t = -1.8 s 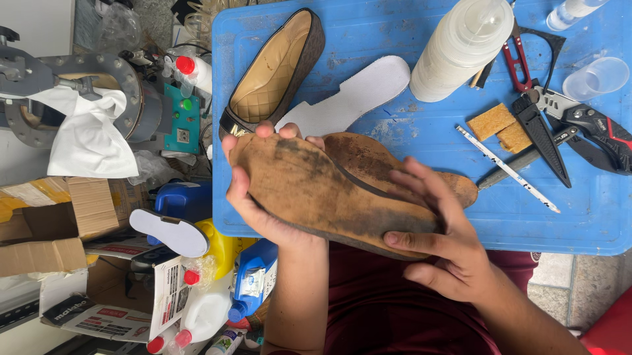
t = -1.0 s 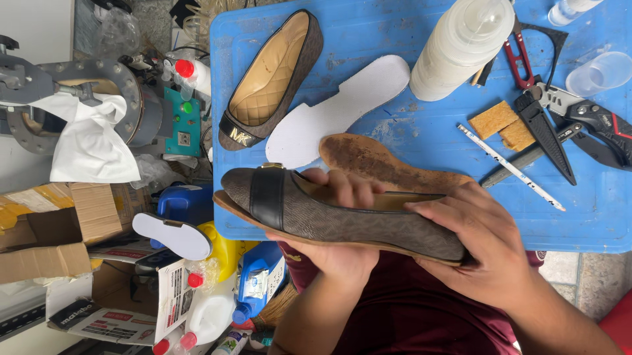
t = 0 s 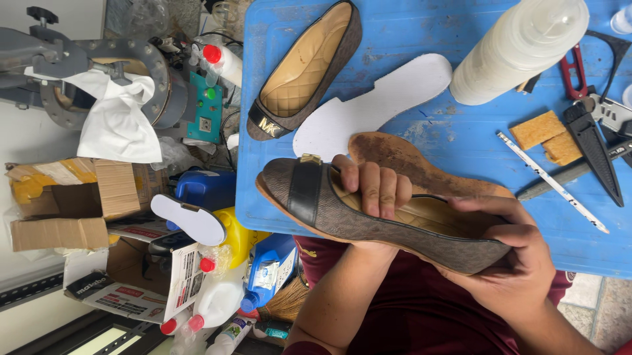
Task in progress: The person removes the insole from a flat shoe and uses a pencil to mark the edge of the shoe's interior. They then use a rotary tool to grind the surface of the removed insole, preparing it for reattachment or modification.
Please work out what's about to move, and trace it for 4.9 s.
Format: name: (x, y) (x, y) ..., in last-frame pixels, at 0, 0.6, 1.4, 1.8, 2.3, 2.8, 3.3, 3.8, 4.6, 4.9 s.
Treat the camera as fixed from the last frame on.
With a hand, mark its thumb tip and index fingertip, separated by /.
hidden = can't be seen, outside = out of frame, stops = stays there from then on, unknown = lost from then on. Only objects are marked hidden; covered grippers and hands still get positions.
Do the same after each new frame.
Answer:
brown flat shoe with black strap and gold logo: (380, 219) (426, 215) (436, 214) (415, 207) (417, 212) (404, 188) (442, 204) (441, 211) (479, 190) (489, 221)
worn brown insole: (370, 244) (422, 244) (430, 239) (410, 232) (410, 237) (412, 218) (403, 205) (404, 209) (485, 221) (486, 256)
left hand: (327, 186)/(354, 187) (264, 201)/(341, 193) (296, 205)/(348, 183) (264, 197)/(316, 189) (364, 250)/(338, 191) (395, 243)/(388, 188) (400, 223)/(391, 158) (405, 233)/(395, 164) (450, 247)/(413, 206) (432, 258)/(421, 228)
right hand: (432, 259)/(485, 232) (485, 246)/(535, 211) (485, 245)/(529, 209) (476, 242)/(517, 204) (462, 237)/(478, 184) (448, 168)/(456, 135) (437, 229)/(436, 166) (428, 249)/(424, 201) (483, 215)/(464, 164) (502, 208)/(484, 181)

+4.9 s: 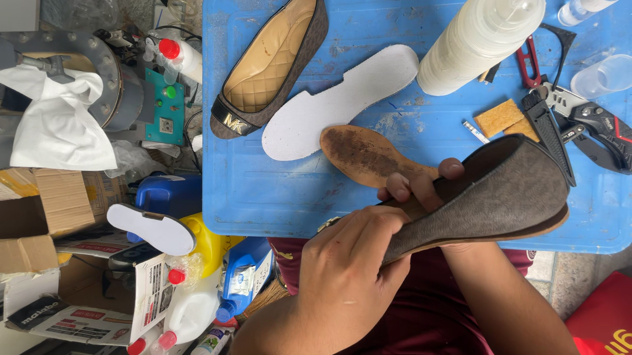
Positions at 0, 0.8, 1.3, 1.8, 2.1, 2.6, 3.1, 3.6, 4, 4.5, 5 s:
brown flat shoe with black strap and gold logo: (459, 207) (382, 199) (382, 221) (423, 254) (419, 256) (381, 217) (374, 220) (369, 213) (416, 198) (424, 208) (414, 212)
worn brown insole: (459, 242) (406, 228) (399, 267) (387, 256) (386, 250) (403, 243) (398, 240) (392, 226) (388, 192) (397, 189) (393, 192)
left hand: (408, 249)/(395, 220) (357, 236)/(363, 213) (359, 289)/(362, 251) (361, 279)/(385, 245) (363, 273)/(384, 237) (388, 273)/(389, 240) (388, 265)/(386, 238) (379, 248)/(380, 211) (380, 277)/(368, 207) (379, 277)/(368, 230) (361, 280)/(352, 224)
right hand: (470, 193)/(452, 167) (457, 212)/(455, 173) (450, 308)/(443, 209) (459, 266)/(407, 195) (455, 243)/(414, 189) (437, 224)/(424, 162) (416, 192)/(406, 156) (409, 168)/(410, 138) (404, 120)/(412, 100) (437, 103)/(435, 101) (449, 129)/(437, 127)

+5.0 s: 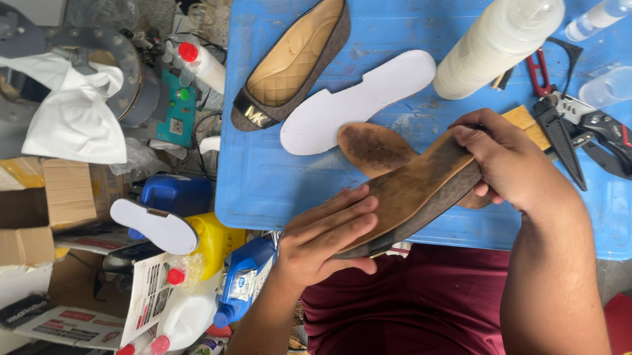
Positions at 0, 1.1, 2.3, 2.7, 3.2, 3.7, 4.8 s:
brown flat shoe with black strap and gold logo: (430, 209) (415, 164) (396, 178) (401, 172) (404, 172) (402, 177) (406, 178)
worn brown insole: (410, 189) (415, 194) (400, 199) (405, 192) (408, 194) (408, 199) (409, 201)
white patterned pencil: (537, 163) (537, 163) (537, 163) (537, 163) (537, 163) (537, 163) (556, 188)
left hand: (377, 272)/(371, 216) (343, 243)/(359, 229) (335, 208)/(357, 184) (387, 203)/(378, 171) (393, 198)/(390, 166) (401, 205)/(393, 178) (400, 209)/(392, 182)
right hand: (464, 133)/(451, 133) (476, 169)/(482, 130) (446, 179)/(445, 166) (445, 177)/(448, 161) (445, 184)/(450, 166) (457, 191)/(451, 172) (518, 211)/(525, 196)

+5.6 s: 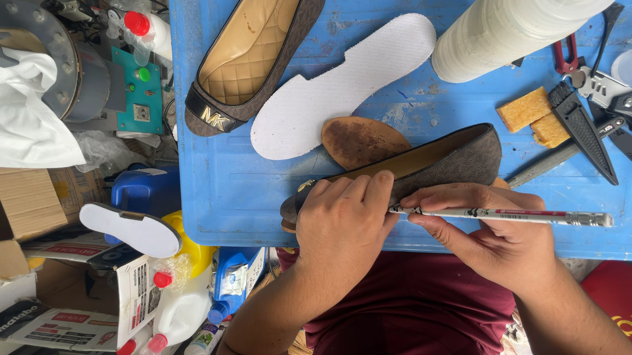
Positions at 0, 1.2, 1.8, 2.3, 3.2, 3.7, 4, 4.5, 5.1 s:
brown flat shoe with black strap and gold logo: (397, 174) (398, 176) (400, 176) (400, 177) (395, 174) (396, 174) (397, 176) (395, 187) (330, 173)
worn brown insole: (289, 226) (287, 236) (406, 216) (405, 217) (284, 235) (283, 235) (397, 214) (397, 215) (394, 191)
white patterned pencil: (499, 214) (493, 207) (525, 200) (515, 197) (467, 208) (470, 199) (498, 178) (577, 162) (561, 155)
left hand: (393, 217)/(384, 180) (396, 215)/(385, 180) (399, 216)/(388, 183) (398, 216)/(387, 183) (388, 219)/(381, 175) (391, 214)/(382, 176) (393, 217)/(385, 179) (400, 223)/(381, 205) (348, 207)/(330, 199)
right hand: (420, 222)/(428, 203) (426, 224)/(432, 201) (458, 217)/(468, 181) (455, 212)/(462, 196) (404, 227)/(406, 205) (413, 220)/(415, 200) (448, 214)/(455, 195) (525, 211)/(520, 210) (489, 201)/(514, 202)

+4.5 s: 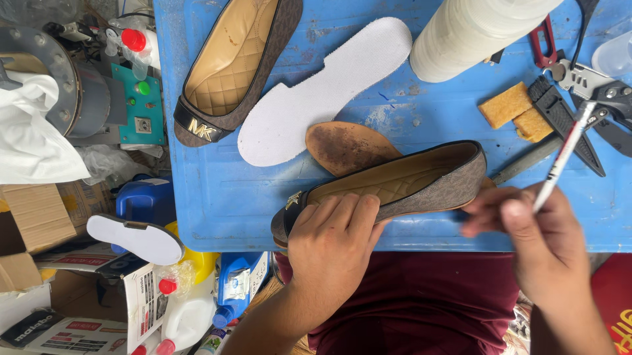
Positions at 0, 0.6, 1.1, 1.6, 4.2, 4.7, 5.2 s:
brown flat shoe with black strap and gold logo: (383, 190) (316, 181) (290, 159) stops
worn brown insole: (397, 216) (396, 198) (391, 206) (379, 220) (379, 172) stops
white patterned pencil: (563, 158) (548, 152) (575, 149) (602, 159) hidden (569, 213) (569, 213)
teal Makita rotary tool: hidden hidden hidden hidden (277, 338) (321, 329) (473, 298)
left hand: (390, 226)/(370, 209) (335, 213)/(316, 206) (319, 191)/(303, 171) (363, 233)/(357, 205) (266, 317)/(261, 340) (295, 313)/(263, 295) outside/(404, 313)
right hand: (516, 209)/(512, 208) (481, 200)/(506, 200) (490, 195)/(518, 200) (490, 211)/(520, 216) unknown

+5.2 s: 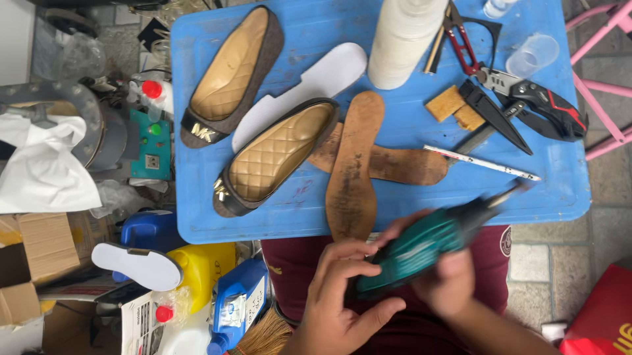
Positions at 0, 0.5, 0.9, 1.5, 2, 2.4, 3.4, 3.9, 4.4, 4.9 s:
worn brown insole: (354, 166) (354, 166) (354, 166) (354, 166) (361, 156) (382, 218) (401, 268) stops
teal Makita rotary tool: (427, 245) (491, 207) (486, 204) (495, 203) (511, 231) (512, 253) (478, 257) (470, 261) (475, 253) (468, 263)
left hand: (396, 296)/(370, 255) (445, 277)/(426, 226) (437, 273)/(423, 221) (452, 283)/(436, 248) (382, 174)/(361, 140) (388, 198)/(384, 172) (410, 231)/(394, 244) stops
right hand: (449, 261)/(413, 223) (519, 199)/(484, 175) (512, 190)/(485, 181) (502, 199)/(493, 173) (489, 250)/(493, 208) (486, 275)/(498, 226) (460, 273)/(466, 231) (457, 276)/(461, 231) (455, 272)/(461, 228) (455, 279)/(456, 234)

